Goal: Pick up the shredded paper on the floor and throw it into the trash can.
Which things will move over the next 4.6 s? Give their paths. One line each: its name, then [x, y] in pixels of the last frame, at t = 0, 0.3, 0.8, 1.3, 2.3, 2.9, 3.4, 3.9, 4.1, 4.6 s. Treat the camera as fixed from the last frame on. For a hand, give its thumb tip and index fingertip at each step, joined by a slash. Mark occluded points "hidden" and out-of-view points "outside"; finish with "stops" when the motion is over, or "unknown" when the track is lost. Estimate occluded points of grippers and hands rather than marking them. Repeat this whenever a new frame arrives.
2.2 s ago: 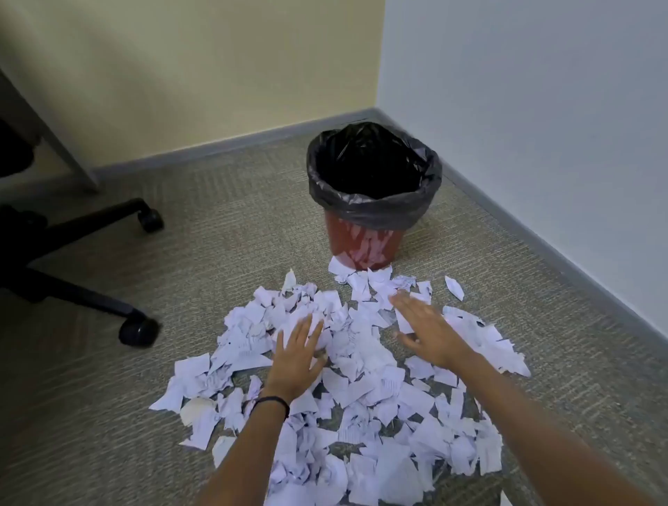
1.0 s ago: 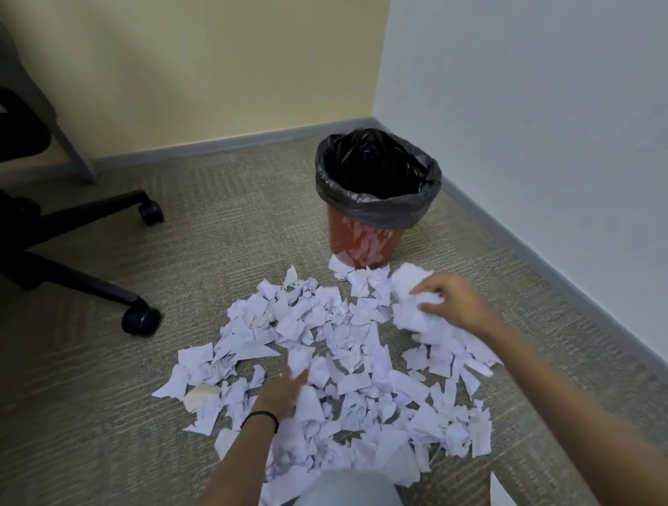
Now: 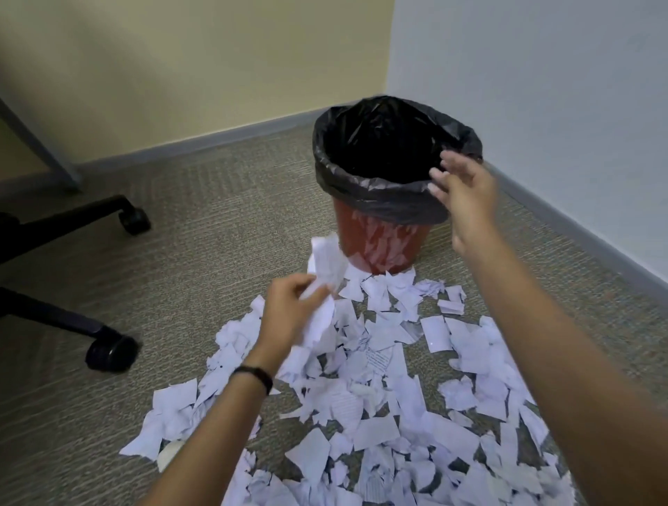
handful of white paper scraps: [324, 284] [372, 159] [405, 181] hidden hidden hidden hidden hidden hidden hidden
handful of white paper scraps: hidden hidden hidden hidden [370, 374] [380, 179] hidden hidden hidden hidden
handful of white paper scraps: hidden hidden hidden hidden [415, 376] [451, 199] hidden hidden hidden hidden
left hand: [333, 283]/[328, 296] [378, 165]/[381, 168] [344, 143]/[342, 128] [356, 373]/[354, 337] [359, 382]/[368, 366] [364, 193]/[376, 189] [350, 121]/[370, 120] [324, 341]/[327, 330] [331, 376]/[330, 349] [324, 385]/[325, 358]
right hand: [438, 176]/[438, 157] [422, 173]/[402, 172] [496, 207]/[488, 196] [455, 364]/[469, 325] [411, 375]/[404, 363] [444, 195]/[439, 193] [446, 128]/[434, 125] [393, 307]/[384, 300] [378, 343]/[380, 328] [366, 396]/[354, 362]

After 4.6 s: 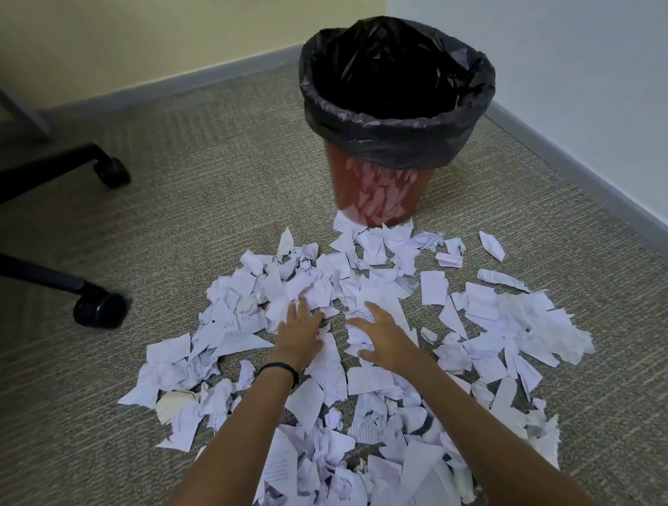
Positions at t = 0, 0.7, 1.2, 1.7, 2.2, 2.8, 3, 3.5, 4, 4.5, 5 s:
handful of white paper scraps: hidden [318, 344] [346, 303] [351, 51] hidden hidden hidden hidden hidden hidden hidden
handful of white paper scraps: [361, 332] [361, 340] [388, 296] [444, 74] hidden hidden hidden hidden hidden hidden hidden
handful of white paper scraps: hidden hidden hidden hidden hidden [349, 377] [349, 377] [355, 373] [366, 317] [388, 248] [423, 102]
small wad of paper scraps: hidden hidden hidden hidden hidden hidden hidden [306, 382] [303, 382] [302, 323] [379, 84]
left hand: [317, 338]/[319, 312] [302, 336]/[304, 336] [348, 300]/[340, 304] [354, 85]/[363, 78] [337, 29]/[346, 43] [330, 363]/[324, 332] [313, 406]/[327, 350] [293, 385]/[308, 367] [293, 385]/[308, 362] [300, 313]/[311, 311] [373, 61]/[372, 72]
right hand: [359, 347]/[348, 316] [377, 334]/[358, 324] [376, 287]/[376, 266] [446, 74]/[447, 73] [436, 126]/[429, 104] [355, 393]/[332, 343] [365, 392]/[335, 357] [368, 366]/[348, 358] [366, 317]/[368, 303] [388, 255]/[390, 242] [434, 99]/[419, 102]

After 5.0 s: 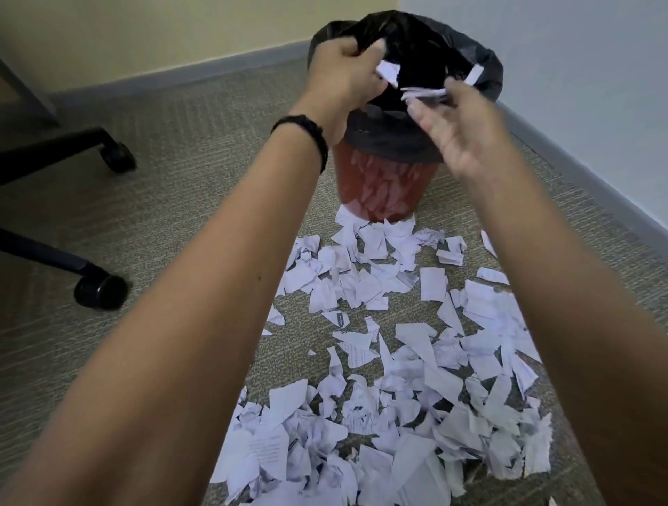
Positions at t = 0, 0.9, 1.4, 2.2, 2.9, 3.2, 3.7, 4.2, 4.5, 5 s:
handful of white paper scraps: hidden [363, 346] [365, 352] [368, 355] [352, 236] [379, 54] hidden hidden hidden hidden
handful of white paper scraps: hidden [395, 361] [386, 359] [391, 366] [408, 248] [423, 90] hidden hidden hidden hidden
handful of white paper scraps: hidden hidden hidden hidden hidden hidden hidden hidden [324, 395] [301, 401]
handful of white paper scraps: hidden hidden hidden hidden hidden hidden hidden [357, 414] [357, 414] [328, 407]
left hand: [382, 49]/[381, 60] [349, 377]/[363, 326] [344, 355]/[355, 345] [349, 351]/[365, 341] [364, 249]/[359, 230] [393, 73]/[381, 51] [356, 82]/[351, 64] [313, 354]/[304, 354] [318, 417]/[305, 360] [284, 406]/[293, 378]
right hand: [442, 91]/[427, 93] [385, 374]/[392, 323] [394, 360]/[386, 346] [391, 366]/[383, 355] [412, 249]/[415, 234] [429, 98]/[436, 90] [424, 110]/[438, 71] [348, 395]/[341, 356] [360, 432]/[343, 364] [342, 409]/[321, 380]

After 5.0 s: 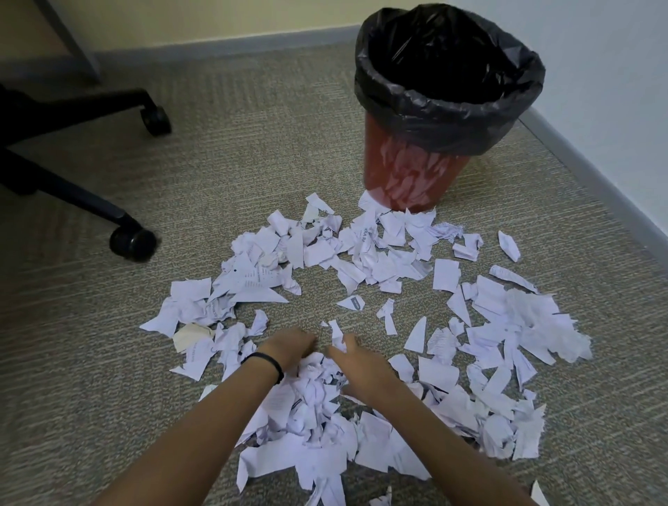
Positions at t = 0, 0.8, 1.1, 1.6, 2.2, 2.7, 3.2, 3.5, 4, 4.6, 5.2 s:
handful of white paper scraps: [311, 365] [314, 358] [319, 317] [423, 55] hidden hidden hidden hidden hidden hidden hidden
handful of white paper scraps: [336, 372] [358, 351] [407, 311] [489, 71] hidden hidden hidden hidden hidden hidden hidden
small bunch of paper scraps: hidden hidden hidden hidden [425, 331] [425, 331] [425, 331] [425, 331] [418, 329] [425, 341] [448, 246]
left hand: [295, 367]/[304, 345] [304, 351]/[312, 346] [322, 317]/[315, 322] [446, 67]/[438, 61] [382, 265]/[381, 240] [355, 294]/[373, 260] [352, 298]/[362, 279] [344, 292]/[360, 284] [358, 306]/[363, 275] [326, 292]/[340, 276] [327, 311]/[337, 283]
right hand: [348, 377]/[331, 349] [354, 355]/[354, 340] [395, 317]/[402, 329] [465, 73]/[472, 72] [444, 274]/[441, 263] [411, 344]/[405, 314] [408, 345]/[407, 319] [426, 360]/[409, 321] [434, 343]/[411, 312] [435, 344]/[421, 334] [419, 256]/[424, 251]

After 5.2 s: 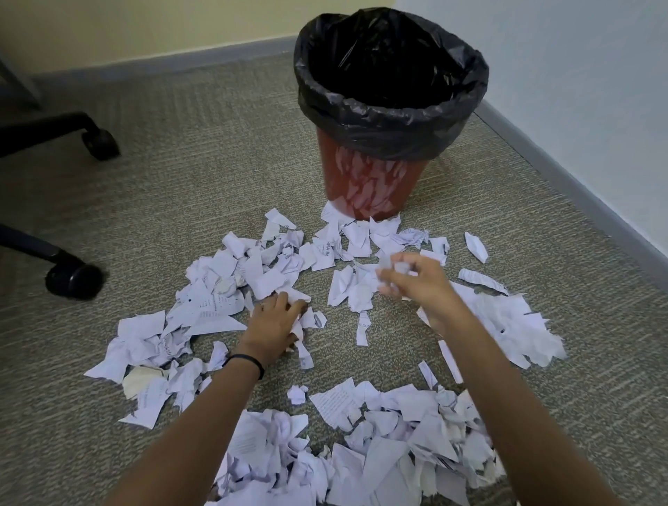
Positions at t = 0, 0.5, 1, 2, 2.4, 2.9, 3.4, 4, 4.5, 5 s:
small bunch of paper scraps: [395, 265] [416, 80] hidden hidden hidden hidden hidden hidden hidden hidden
handful of white paper scraps: [296, 316] [310, 330] [320, 266] [420, 89] hidden hidden hidden hidden hidden hidden
bunch of large torn paper pieces: [523, 328] [523, 328] [492, 322] [446, 313] [440, 317] [413, 220] [390, 73] hidden hidden hidden
left hand: [292, 335]/[301, 303] [298, 319]/[308, 313] [303, 265]/[302, 259] [429, 23]/[436, 29] [337, 177]/[348, 166] [257, 329]/[252, 293] [257, 337]/[255, 296] [252, 328]/[256, 292] [249, 323]/[255, 312] [267, 329]/[280, 288]
right hand: [375, 273]/[380, 267] [416, 44]/[409, 54] [445, 231]/[435, 220] [430, 342]/[434, 307] [437, 322]/[426, 313] [417, 235]/[417, 220] [410, 54]/[415, 54] [393, 325]/[405, 304] [346, 395]/[342, 355] [344, 380]/[344, 334]

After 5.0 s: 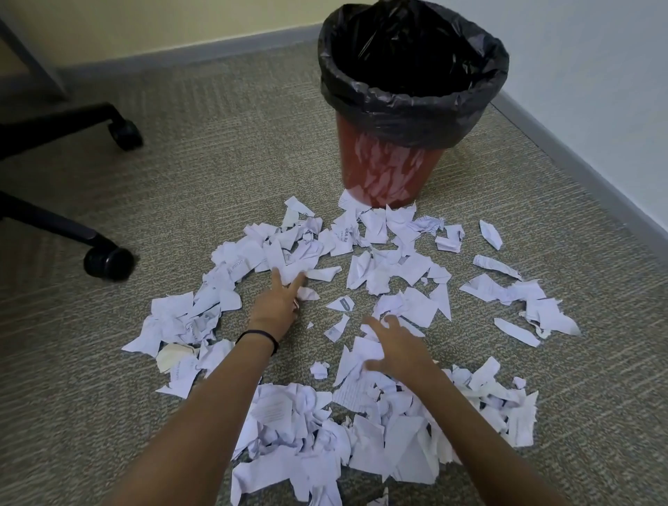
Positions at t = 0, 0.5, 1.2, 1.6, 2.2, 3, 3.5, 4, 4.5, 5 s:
handful of white paper scraps: hidden [298, 298] [362, 127] [374, 46] hidden hidden hidden hidden hidden hidden
handful of white paper scraps: [367, 349] [356, 346] [437, 149] [433, 71] hidden hidden hidden hidden hidden hidden
handful of white paper scraps: hidden hidden hidden hidden [369, 269] [369, 269] [362, 285] [359, 307] [379, 277] [443, 77]
left hand: [289, 309]/[301, 271] [285, 304]/[301, 295] [365, 130]/[362, 114] [387, 67]/[395, 61] unknown
right hand: [363, 358]/[363, 315] [378, 368]/[351, 345] [436, 150]/[434, 133] [442, 73]/[443, 64] [468, 44]/[466, 22] [362, 284]/[363, 247] [378, 294]/[361, 273] [380, 318]/[373, 315] [380, 280]/[385, 270] [443, 79]/[439, 77]

